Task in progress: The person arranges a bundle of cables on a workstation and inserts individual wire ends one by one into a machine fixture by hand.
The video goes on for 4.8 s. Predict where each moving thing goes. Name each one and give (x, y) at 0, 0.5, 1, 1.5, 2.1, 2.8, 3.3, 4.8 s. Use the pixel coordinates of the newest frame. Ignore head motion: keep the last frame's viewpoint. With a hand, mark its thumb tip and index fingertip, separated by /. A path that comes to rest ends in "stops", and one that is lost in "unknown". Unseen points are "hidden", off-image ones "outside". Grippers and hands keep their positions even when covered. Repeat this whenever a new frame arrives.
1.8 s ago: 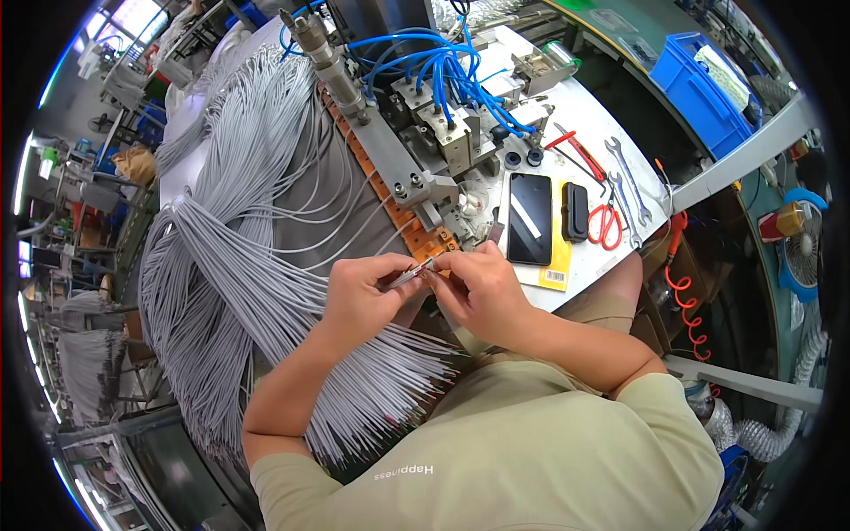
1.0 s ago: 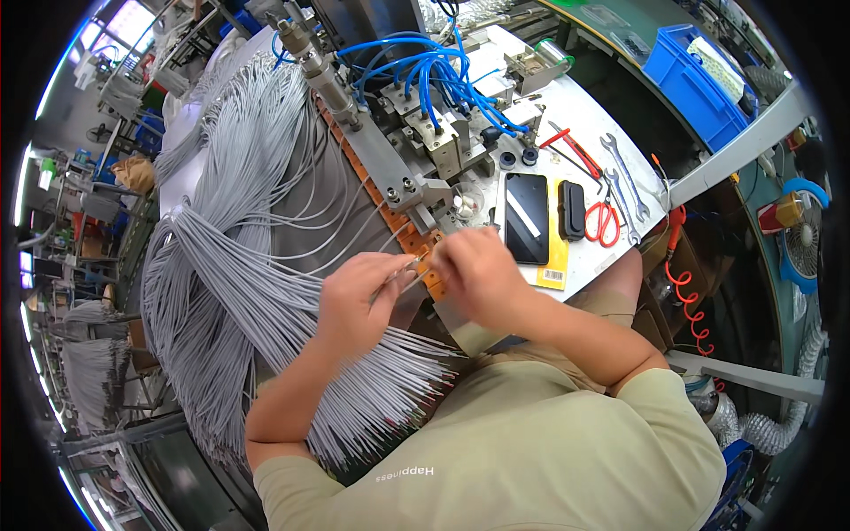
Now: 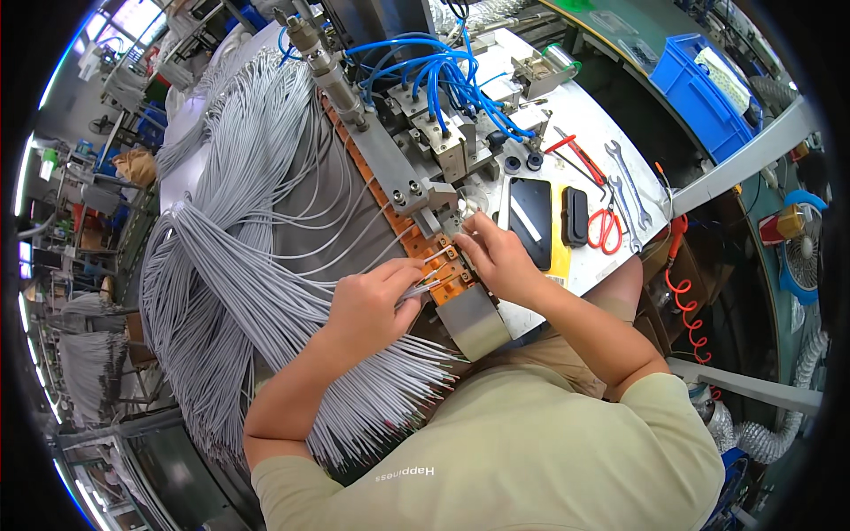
small bunch of grey cables: (413, 291) (408, 290) (401, 280) (400, 279) (405, 281) (419, 288) (398, 275) (401, 280)
grey cable: (428, 259) (427, 257) (399, 237) (399, 237) (399, 237) (399, 237) hidden hidden
grey cable: hidden hidden hidden (418, 269) (423, 272) (428, 257) (398, 238) (398, 238)
left hand: (415, 296)/(417, 278) (412, 293)/(413, 276) (413, 283)/(417, 273) (410, 280)/(415, 268) (417, 289)/(426, 281) (416, 291)/(425, 272) (412, 283)/(420, 268) (409, 275)/(413, 265)
right hand: (458, 237)/(467, 235) (454, 233)/(463, 241) (469, 282)/(478, 278) (436, 280)/(438, 270) (436, 284)/(439, 273) (452, 235)/(463, 241) (460, 275)/(463, 268) (429, 276)/(435, 271)

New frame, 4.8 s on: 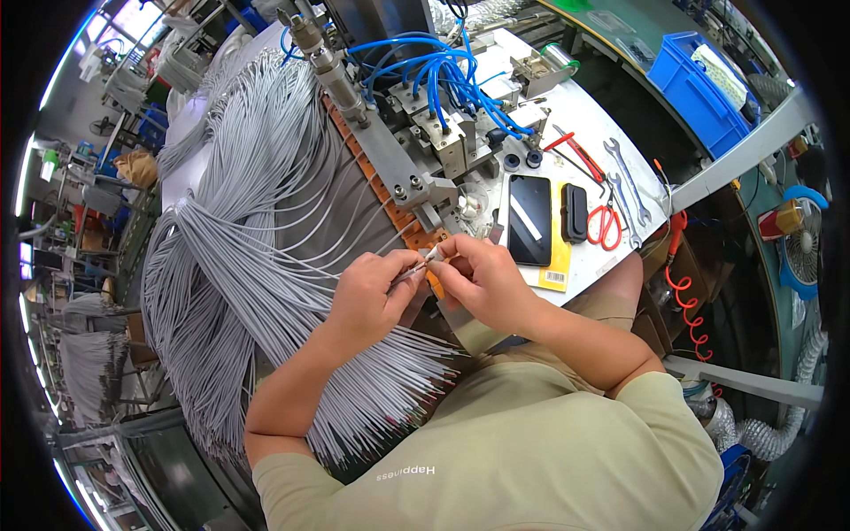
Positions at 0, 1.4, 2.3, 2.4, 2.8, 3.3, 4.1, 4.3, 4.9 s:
small bunch of grey cables: (404, 275) (422, 280) (401, 274) (402, 271) (400, 277) (403, 279) (421, 274) (421, 274) (406, 274)
grey cable: (421, 264) (431, 252) (400, 235) (400, 235) (400, 235) (400, 235) (400, 235) (400, 235) hidden
grey cable: hidden hidden hidden hidden (418, 267) (421, 270) (430, 252) (430, 252) (397, 232)
left hand: (411, 270)/(415, 261) (418, 289)/(422, 275) (418, 279)/(422, 265) (417, 276)/(422, 263) (413, 277)/(416, 262) (422, 286)/(428, 277) (421, 280)/(430, 263) (424, 278)/(431, 261) (414, 275)/(421, 260)
right hand: (432, 271)/(437, 266) (453, 231)/(465, 237) (479, 267)/(484, 266) (454, 287)/(458, 281) (438, 279)/(440, 269) (439, 282)/(442, 270) (454, 228)/(463, 237) (457, 226)/(465, 239) (440, 278)/(443, 266)

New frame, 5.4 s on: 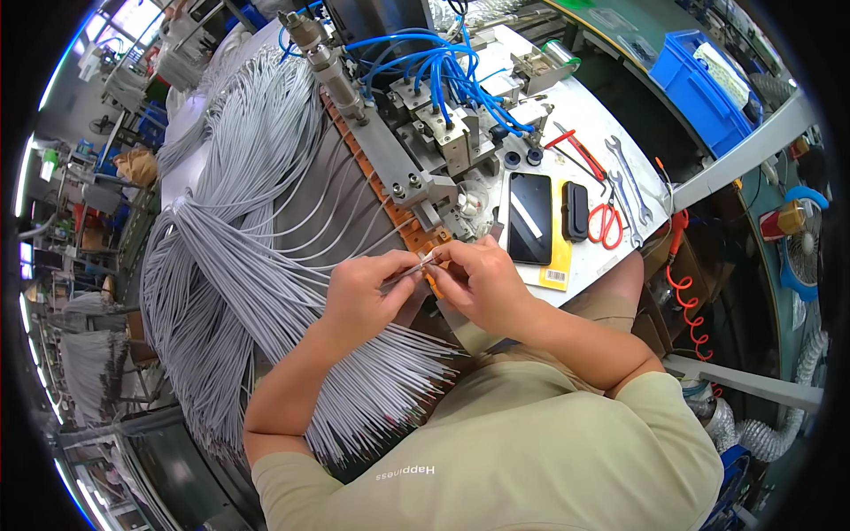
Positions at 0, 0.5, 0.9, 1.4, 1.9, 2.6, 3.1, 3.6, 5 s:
grey cable: (420, 265) (424, 270) (427, 255) (400, 237) (400, 237) (400, 237) (400, 237) hidden hidden
grey cable: hidden hidden hidden hidden (428, 267) (428, 272) (429, 251) (400, 233) (400, 233)
right hand: (433, 276)/(435, 265) (433, 271)/(439, 263) (454, 230)/(464, 238) (469, 237)/(471, 240) (442, 280)/(444, 270) (438, 265)/(449, 261) (452, 227)/(462, 234) (485, 248)/(488, 254) (439, 269)/(441, 262)

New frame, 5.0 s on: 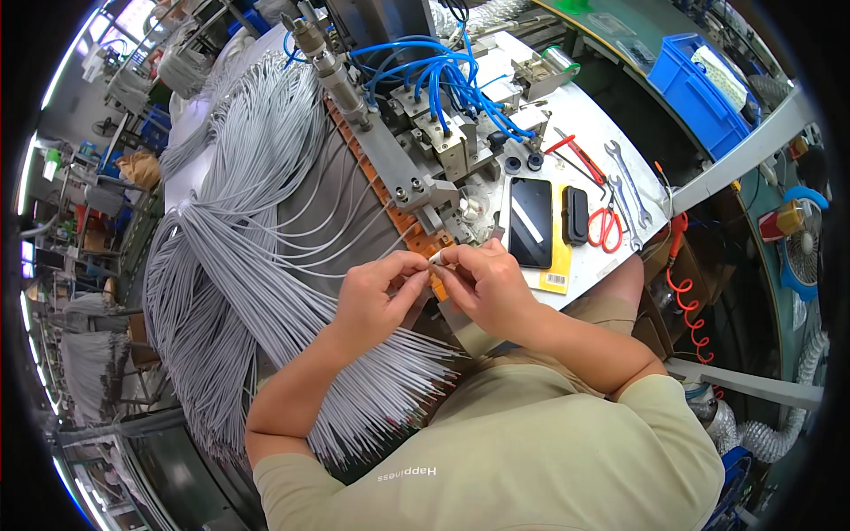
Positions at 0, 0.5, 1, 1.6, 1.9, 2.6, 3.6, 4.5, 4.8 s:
large tied bundle of grey cables: (276, 300) (276, 300) (276, 300) (276, 300) (276, 300) (272, 313) (273, 328) (267, 287) (267, 287)
small bunch of grey cables: hidden hidden hidden hidden hidden hidden hidden (418, 336) (457, 340)
grey cable: (425, 267) (429, 271) (428, 256) (431, 254) (431, 255) (400, 240) stops
left hand: (422, 276)/(423, 263) (421, 285)/(425, 280) (416, 277)/(419, 263) (409, 276)/(422, 260) (404, 277)/(420, 259) (217, 252)/(194, 243) (304, 366)/(296, 338) (395, 321)/(398, 313) (442, 340)/(456, 322)
right hand: (440, 271)/(442, 265) (445, 281)/(449, 271) (457, 233)/(467, 240) (456, 231)/(466, 240) (457, 231)/(464, 241) (528, 254)/(531, 259) (540, 254)/(542, 259) (519, 279)/(526, 278) (490, 270)/(497, 263)

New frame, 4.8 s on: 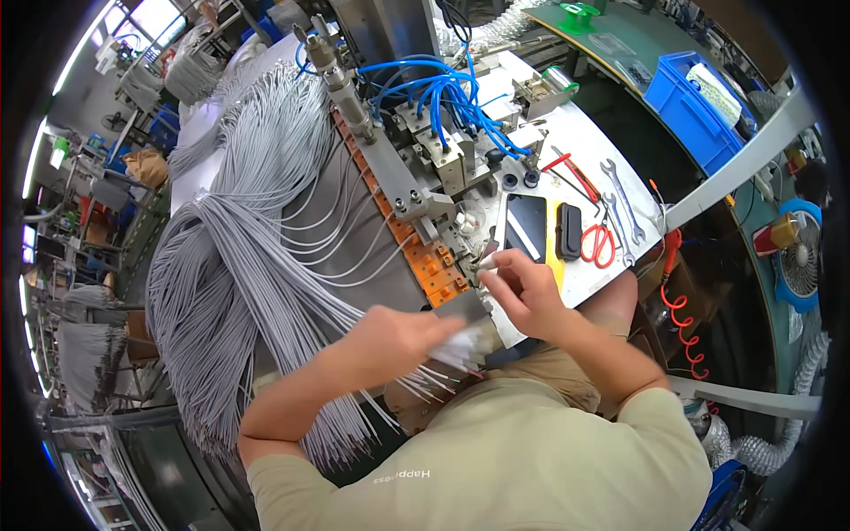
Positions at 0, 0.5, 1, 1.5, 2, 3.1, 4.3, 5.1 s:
small bunch of grey cables: (449, 345) (406, 274) (405, 281) (413, 284) (405, 286) (401, 289) (403, 283) (400, 293)
left hand: (435, 344)/(449, 327) (424, 283)/(425, 284) (418, 288)/(419, 279) (421, 291)/(420, 279) (413, 286)/(411, 270) (406, 298)/(417, 272) (417, 283)/(419, 274) (409, 292)/(416, 264)
right hand: (484, 279)/(491, 273) (461, 281)/(464, 272) (438, 285)/(440, 275) (436, 284)/(442, 277) (437, 270)/(444, 267) (751, 407)/(649, 453) (435, 280)/(436, 270) (444, 260)/(454, 259)

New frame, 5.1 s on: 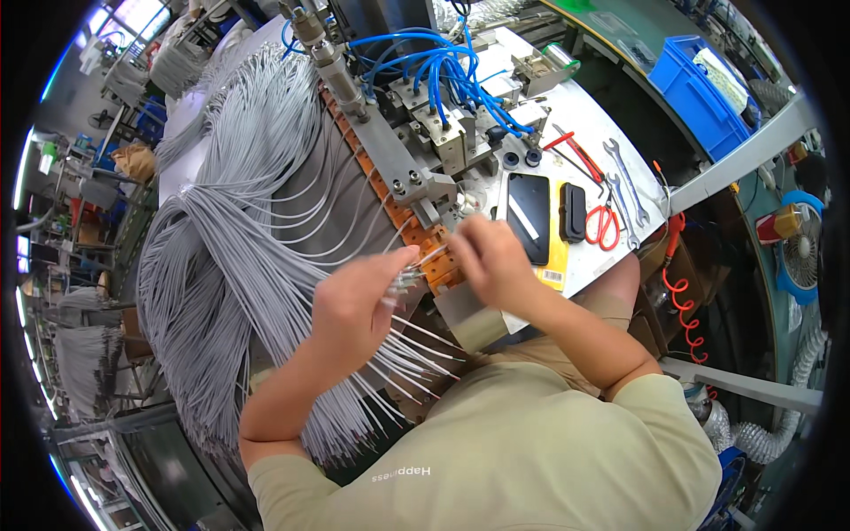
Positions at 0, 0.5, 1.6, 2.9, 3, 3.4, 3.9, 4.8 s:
small bunch of grey cables: (400, 284) (418, 290) (403, 282) (403, 273) (406, 274) (397, 277) (415, 288) (399, 277)
grey cable: (422, 260) (428, 250) (402, 230) hidden hidden hidden hidden hidden
grey cable: hidden hidden hidden (421, 259) (424, 260) (417, 263) (424, 252) (396, 233)
left hand: (409, 282)/(416, 252) (412, 297)/(422, 271) (410, 280)/(412, 271) (411, 274)/(410, 266) (413, 275)/(412, 267) (413, 282)/(416, 273) (416, 290)/(422, 264) (415, 280)/(414, 260)
right hand: (444, 246)/(456, 244) (451, 224)/(461, 235) (541, 378)/(512, 368) (433, 270)/(434, 261) (435, 278)/(436, 265) (431, 271)/(437, 262) (451, 225)/(463, 232) (438, 271)/(437, 258)

